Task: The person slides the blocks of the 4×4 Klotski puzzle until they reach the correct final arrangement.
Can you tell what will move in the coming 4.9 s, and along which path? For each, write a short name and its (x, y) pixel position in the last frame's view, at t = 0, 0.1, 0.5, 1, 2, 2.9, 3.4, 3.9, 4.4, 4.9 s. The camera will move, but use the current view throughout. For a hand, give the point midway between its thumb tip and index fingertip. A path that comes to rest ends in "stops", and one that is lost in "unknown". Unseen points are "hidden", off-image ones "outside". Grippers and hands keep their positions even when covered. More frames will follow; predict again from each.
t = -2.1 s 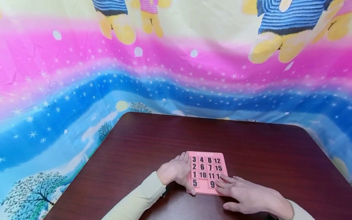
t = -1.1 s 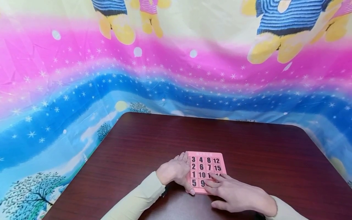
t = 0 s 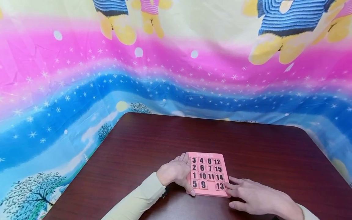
pink number 13 tile: (220, 186) (219, 186) (213, 186) stops
pink number 14 tile: (220, 177) (220, 177) (220, 177) (219, 178) (219, 178) (221, 186) stops
pink number 15 tile: (218, 169) (218, 169) (218, 169) (218, 169) (218, 169) (218, 169) (218, 169) (218, 170) (219, 173) (219, 177)
right hand: (227, 200) (226, 199) (220, 200) (223, 194) (224, 190) (225, 196) (220, 177) (220, 179) (220, 182) (221, 187)

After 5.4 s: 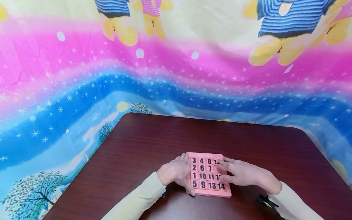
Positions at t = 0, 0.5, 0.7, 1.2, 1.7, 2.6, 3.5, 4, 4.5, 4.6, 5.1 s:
pink number 12 tile: (217, 162) (217, 162) (217, 163) (218, 169) (219, 170) hidden hidden hidden hidden hidden hidden
right hand: (220, 173) (219, 169) (219, 170) (219, 178) (215, 171) (210, 172) (217, 170) (208, 170) (203, 171) (203, 171) (210, 172)

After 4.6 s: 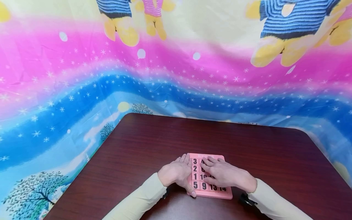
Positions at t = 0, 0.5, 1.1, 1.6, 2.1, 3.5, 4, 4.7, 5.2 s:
pink number 4 tile: (203, 162) (209, 162) hidden hidden hidden (210, 162) stops
pink number 3 tile: (195, 161) (195, 161) (195, 161) (195, 162) (195, 161) (203, 162) stops
pink number 2 tile: (195, 169) (195, 169) (195, 169) (195, 169) (195, 169) (195, 168) (195, 167) (195, 162) (195, 161)
right hand: (204, 172) (211, 173) (209, 172) (199, 172) (198, 172) (201, 181) (200, 178) (200, 173) (199, 189)

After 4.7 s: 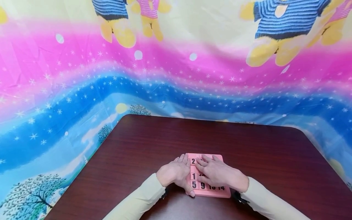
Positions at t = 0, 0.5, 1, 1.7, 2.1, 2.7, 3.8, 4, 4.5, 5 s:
pink number 1 tile: (194, 177) (194, 176) (194, 175) (194, 168) stops
pink number 5 tile: (194, 185) (194, 185) (194, 185) (194, 185) (194, 185) (194, 184) (193, 176) stops
right hand: (198, 172) (197, 188) (197, 187) (199, 182) (201, 196) (200, 198) (197, 190) (199, 191) (208, 198) (204, 198)

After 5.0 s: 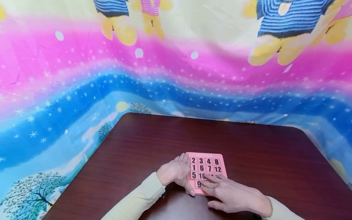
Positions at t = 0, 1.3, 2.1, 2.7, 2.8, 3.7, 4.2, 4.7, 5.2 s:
pink number 13 tile: hidden (212, 186) (210, 186) (203, 185) stops
pink number 14 tile: hidden hidden hidden hidden hidden (220, 186) (213, 185) stops
right hand: (205, 197) (219, 200) (217, 200) (210, 199) (210, 199) (227, 198) (221, 199) (222, 193) (222, 187)

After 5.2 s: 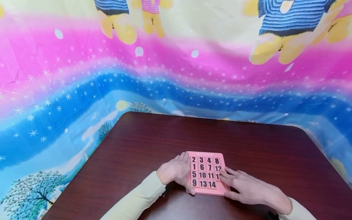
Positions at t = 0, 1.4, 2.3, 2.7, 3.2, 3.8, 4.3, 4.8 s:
pink number 15 tile: (219, 177) (221, 185) stops
pink number 12 tile: (218, 168) (218, 168) (218, 169) (218, 169) (219, 172) (219, 177) stops
right hand: (222, 186) (224, 196) (221, 178) (221, 180) (221, 184) (221, 186) (219, 171) (219, 170)

